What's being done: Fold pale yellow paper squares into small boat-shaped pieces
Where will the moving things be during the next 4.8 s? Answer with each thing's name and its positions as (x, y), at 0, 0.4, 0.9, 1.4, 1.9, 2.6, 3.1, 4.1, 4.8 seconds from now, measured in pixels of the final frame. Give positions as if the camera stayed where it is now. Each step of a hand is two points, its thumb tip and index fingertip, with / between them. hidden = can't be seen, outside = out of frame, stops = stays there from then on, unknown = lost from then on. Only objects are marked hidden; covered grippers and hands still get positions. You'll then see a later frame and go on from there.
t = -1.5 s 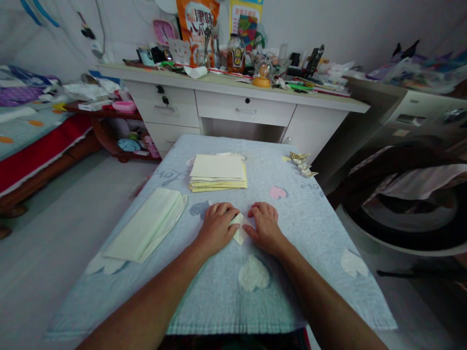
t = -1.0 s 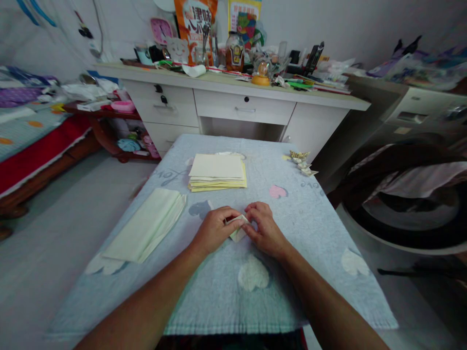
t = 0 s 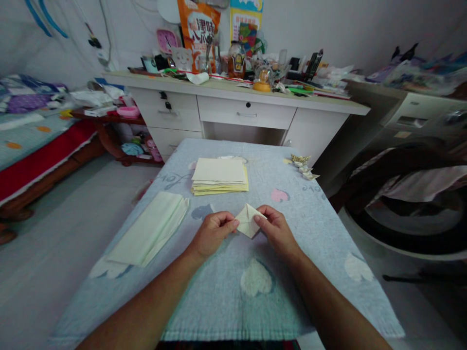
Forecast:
folded pale yellow paper: (248, 221) (253, 222) (244, 232) (249, 214) (243, 224) stops
left hand: (240, 222)/(236, 230) (247, 235)/(247, 225) (239, 220)/(234, 223) (239, 218)/(234, 218) (237, 227)/(240, 225) (233, 232)/(236, 234) (240, 227)/(238, 233) (232, 226)/(231, 230) (230, 225)/(228, 231)
right hand: (256, 217)/(257, 222) (257, 218)/(258, 223) (245, 229)/(248, 230) (247, 223)/(249, 218) (253, 225)/(247, 225) (254, 232)/(247, 231) (253, 229)/(252, 228) (250, 222)/(253, 225) (250, 222)/(253, 225)

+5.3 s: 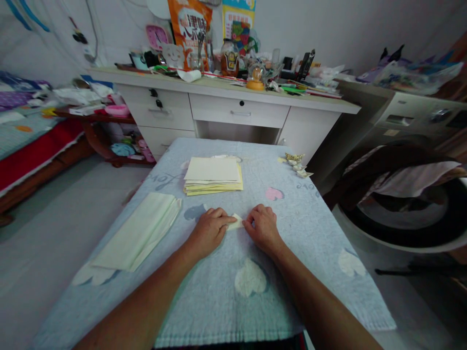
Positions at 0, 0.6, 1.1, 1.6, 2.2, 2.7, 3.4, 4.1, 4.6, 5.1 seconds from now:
left hand: (227, 225)/(238, 221) (230, 225)/(237, 220) (229, 225)/(236, 220) (230, 225)/(236, 220) (229, 226)/(236, 220) (229, 226)/(237, 221) (223, 224)/(222, 229) (222, 228)/(221, 233) (225, 225)/(221, 226) (225, 228)/(222, 226)
right hand: (245, 221)/(248, 225) (244, 220)/(249, 223) (246, 220)/(250, 224) (234, 224)/(243, 205) (248, 223)/(252, 196) (252, 217)/(248, 210) (240, 227)/(236, 228) (235, 228)/(236, 228) (233, 228)/(235, 227) (233, 226)/(235, 221)

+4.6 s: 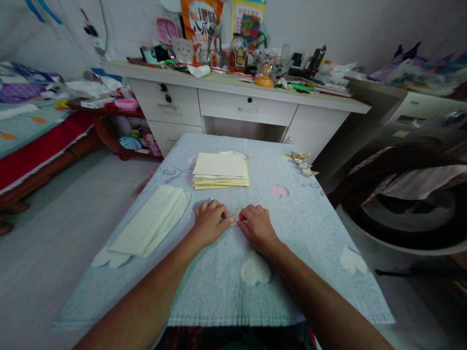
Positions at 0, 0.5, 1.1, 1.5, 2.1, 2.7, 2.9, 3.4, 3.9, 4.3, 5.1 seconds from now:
folded pale yellow paper: (237, 217) (237, 217) (239, 219) (242, 218) (241, 220) (242, 216) (243, 214) (244, 209) (247, 211) stops
left hand: (232, 219)/(228, 220) (231, 222)/(228, 220) (231, 223)/(228, 221) (231, 223)/(241, 210) (238, 228)/(244, 216) (238, 222)/(243, 213) (239, 219)/(243, 212) (240, 215)/(240, 205) (244, 220)/(243, 209) stops
right hand: (239, 222)/(241, 221) (239, 221)/(241, 215) (246, 218)/(252, 200) (257, 215)/(259, 196) (246, 225)/(244, 215) (246, 220)/(244, 209) (248, 217)/(247, 205) (246, 216)/(252, 217) (244, 219)/(246, 216) stops

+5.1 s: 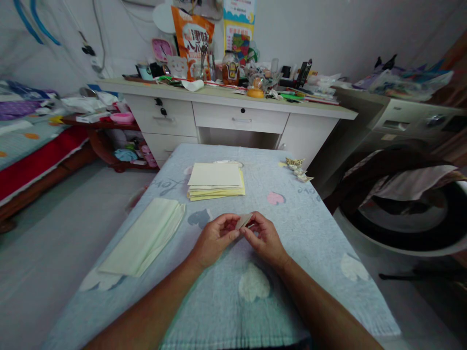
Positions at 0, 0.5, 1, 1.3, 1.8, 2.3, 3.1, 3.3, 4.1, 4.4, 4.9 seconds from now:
folded pale yellow paper: (244, 221) (238, 227) (235, 225) (237, 228) (238, 228) (240, 233) (237, 227) (237, 228) stops
left hand: (241, 231)/(240, 220) (237, 228)/(239, 217) (239, 228)/(236, 217) (240, 230)/(234, 215) (242, 231)/(241, 234) (244, 233)/(242, 239) (239, 229)/(235, 219) (239, 229)/(238, 224) (231, 233)/(237, 231) (233, 240)/(237, 232) (231, 231)/(233, 235)

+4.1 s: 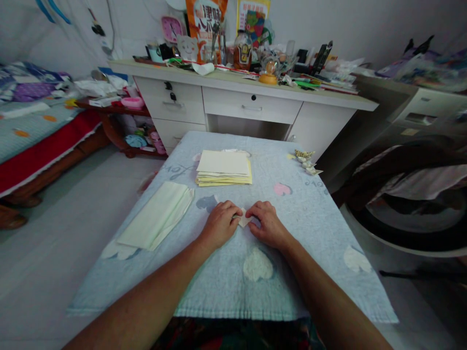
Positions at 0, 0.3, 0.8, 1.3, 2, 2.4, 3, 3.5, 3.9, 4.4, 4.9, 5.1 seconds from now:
left hand: (237, 219)/(243, 217) (239, 226)/(243, 219) (237, 218)/(239, 221) (236, 216)/(236, 219) (236, 214)/(234, 217) (236, 214)/(233, 217) (236, 214)/(241, 212) (239, 213)/(239, 212) (235, 212)/(239, 209) (234, 211)/(245, 210) stops
right hand: (251, 224)/(246, 219) (248, 224)/(245, 219) (249, 219)/(247, 220) (250, 216)/(248, 217) (249, 213)/(251, 217) (248, 213)/(251, 216) (248, 213)/(252, 216) (248, 213)/(251, 216) (248, 213)/(251, 213) (248, 213)/(251, 213) (248, 213)/(251, 213) (245, 213)/(251, 213)

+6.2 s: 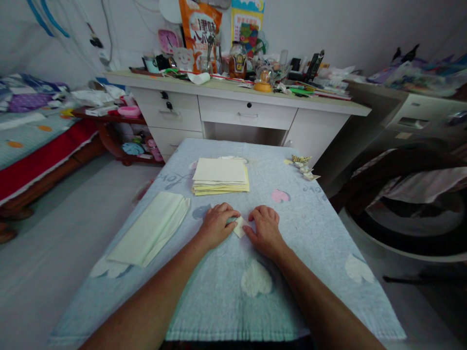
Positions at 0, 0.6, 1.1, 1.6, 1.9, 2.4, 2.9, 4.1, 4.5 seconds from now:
folded pale yellow paper: (239, 227) (242, 219) (247, 220) (249, 220) (248, 220) (244, 227) (243, 228) (241, 225) (242, 224)
left hand: (235, 223)/(240, 217) (238, 220)/(236, 219) (244, 222)/(243, 222) (246, 223)/(243, 224) (244, 224)/(243, 221) (235, 227)/(241, 230) (239, 235)/(241, 234) (236, 225)/(234, 229) (236, 226)/(232, 229)
right hand: (246, 227)/(249, 221) (244, 225)/(248, 212) (244, 224)/(248, 228) (245, 223)/(247, 223) (247, 224)/(247, 225) (251, 228)/(244, 225) (251, 233)/(245, 232) (247, 224)/(249, 227) (246, 224)/(250, 226)

